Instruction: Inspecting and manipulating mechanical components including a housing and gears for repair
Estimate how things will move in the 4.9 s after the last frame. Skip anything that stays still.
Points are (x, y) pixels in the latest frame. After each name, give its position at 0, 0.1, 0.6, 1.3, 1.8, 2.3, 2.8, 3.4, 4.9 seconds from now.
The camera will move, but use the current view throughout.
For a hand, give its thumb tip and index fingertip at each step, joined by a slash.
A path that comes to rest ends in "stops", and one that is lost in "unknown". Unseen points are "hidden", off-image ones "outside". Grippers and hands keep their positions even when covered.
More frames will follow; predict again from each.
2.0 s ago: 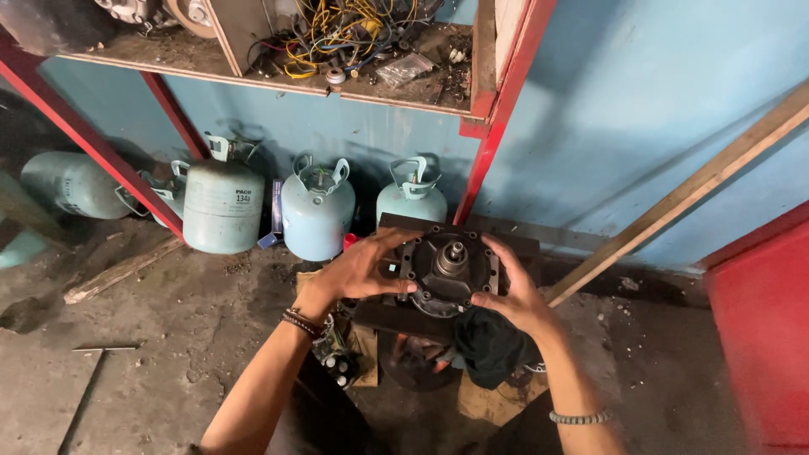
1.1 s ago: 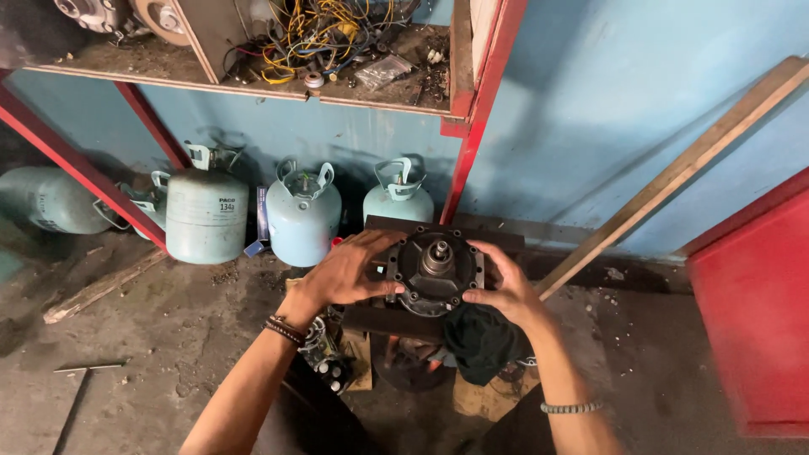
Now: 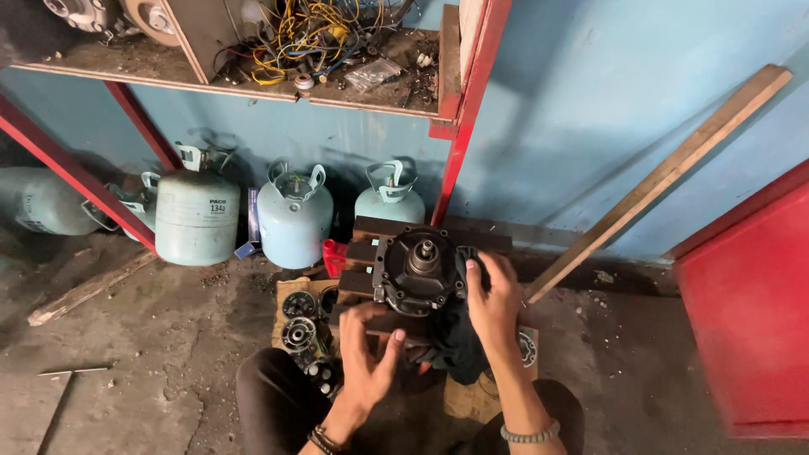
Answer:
dark cloth rag: (458, 331) (460, 336) (460, 329) (461, 333) (486, 313) (492, 323) (479, 306) stops
left hand: (403, 334)/(388, 313) (418, 320)/(387, 271) (459, 272)/(455, 227) (446, 268)/(430, 204) (483, 359)/(463, 321) (474, 348)/(475, 332) (484, 332)/(459, 340) (482, 315)/(467, 313) (470, 338)/(470, 318)
right hand: (473, 267)/(481, 256) (474, 269)/(483, 259) (489, 268)/(487, 261) (488, 260)/(486, 266) (530, 280)/(515, 288) (510, 336)/(518, 311) (493, 279)/(493, 303) (490, 286)/(489, 284) (507, 287)/(506, 275)

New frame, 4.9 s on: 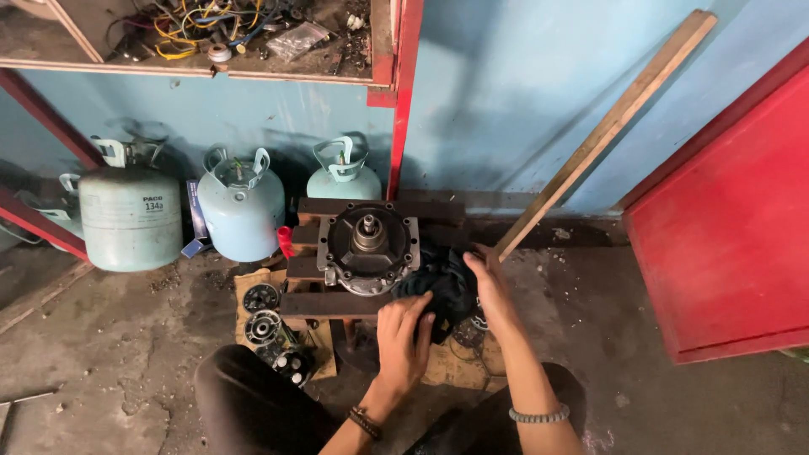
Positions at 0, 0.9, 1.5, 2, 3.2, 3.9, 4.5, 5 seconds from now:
left hand: (433, 316)/(431, 295) (486, 408)/(494, 385) (488, 405)/(494, 393) (480, 407)/(486, 404) (496, 393)/(503, 387) (375, 306)/(349, 263) (363, 287)/(353, 255) (367, 318)/(353, 295)
right hand: (469, 260)/(469, 247) (573, 318)/(573, 303) (569, 330)/(567, 320) (568, 335)/(564, 326) (552, 331)/(539, 342) (514, 293)/(519, 280) (518, 294)/(521, 284) (544, 302)/(546, 293)

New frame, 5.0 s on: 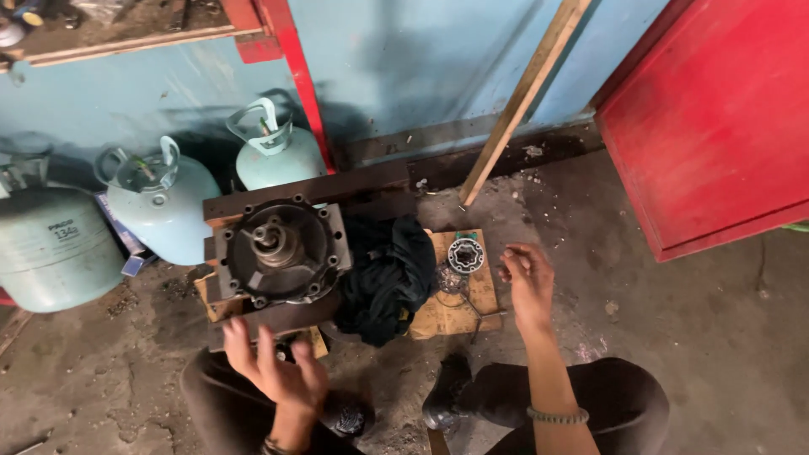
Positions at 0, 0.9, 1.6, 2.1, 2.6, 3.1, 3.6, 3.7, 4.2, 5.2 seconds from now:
handful of small bolts: hidden (430, 285) (430, 285) (430, 285) (428, 293) (409, 287) (416, 283) (416, 283) (420, 284) (431, 261)
left hand: (300, 340)/(272, 323) (434, 312)/(432, 297) (423, 307)/(419, 297) (423, 303)/(423, 298) (407, 285)/(420, 285) (394, 277)/(408, 274) (401, 273)/(415, 271) (402, 273)/(416, 272) (409, 274)/(421, 272) (418, 253)/(426, 254)
right hand: (507, 258)/(507, 248) (457, 314)/(457, 307) (446, 290)/(444, 281) (447, 289)/(449, 282) (441, 289)/(440, 289) (429, 296)/(430, 280) (436, 297)/(427, 287) (437, 297)/(427, 288) (446, 277)/(449, 273) (448, 249)/(442, 244)

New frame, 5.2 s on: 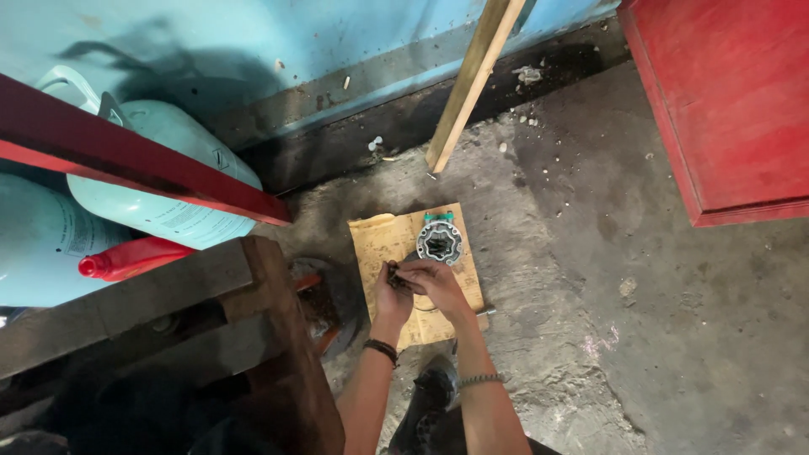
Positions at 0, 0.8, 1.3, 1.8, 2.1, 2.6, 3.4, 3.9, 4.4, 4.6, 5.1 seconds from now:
handful of small bolts: (396, 277) (371, 312) (374, 333) hidden hidden hidden hidden hidden hidden hidden hidden
left hand: (381, 260)/(391, 261) (355, 299)/(363, 302) (359, 311)/(363, 327) (381, 319)/(377, 323) (339, 380)/(323, 402) outside outside outside outside outside outside
right hand: (413, 272)/(404, 263) (390, 301)/(391, 286) (403, 302)/(399, 299) (414, 268)/(417, 275) (443, 258)/(439, 262) (417, 321)/(390, 332) outside outside outside outside outside

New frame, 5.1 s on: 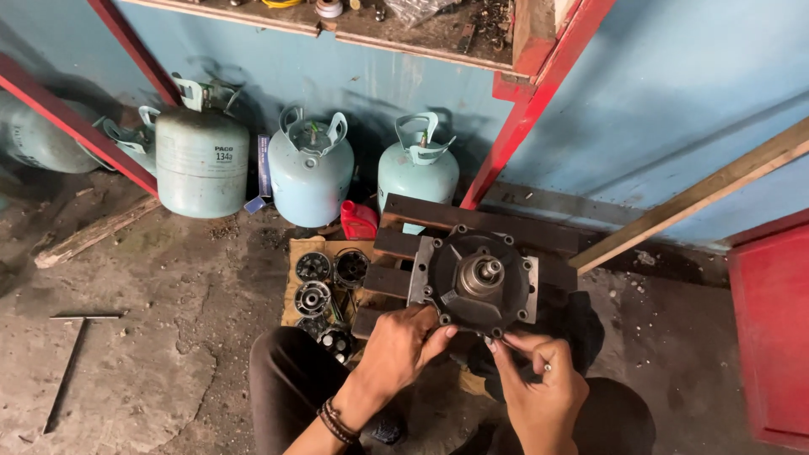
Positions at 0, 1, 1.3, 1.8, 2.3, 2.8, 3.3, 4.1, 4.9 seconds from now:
left hand: (455, 327)/(426, 340) (456, 317)/(447, 349) (461, 319)/(441, 353) (464, 240)/(420, 264) (465, 247)/(432, 264) (465, 239)/(433, 253) (462, 241)/(432, 255) (462, 243)/(432, 265) (457, 335)/(409, 340)
right hand: (496, 345)/(528, 366) (505, 342)/(535, 357) (526, 336)/(550, 347) (522, 249)/(537, 256) (515, 250)/(526, 259) (513, 251)/(524, 255) (516, 242)/(531, 249) (516, 247)/(532, 253) (513, 253)/(532, 252)

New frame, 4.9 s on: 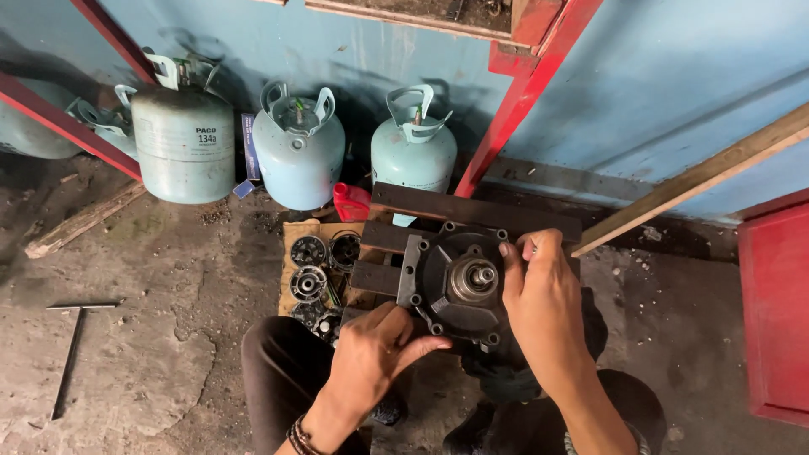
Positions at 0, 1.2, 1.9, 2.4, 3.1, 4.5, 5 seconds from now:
left hand: (444, 344)/(393, 349) (379, 298)/(386, 342) (438, 348)/(417, 331) (433, 349)/(418, 331) (431, 356)/(418, 335) (429, 349)/(421, 333) (427, 348)/(419, 337)
right hand: (506, 252)/(527, 251) (560, 311)/(560, 302) (514, 333)/(527, 311) (513, 343)/(531, 321) (514, 345)/(531, 323) (507, 360)/(503, 354) (513, 369)/(491, 349)

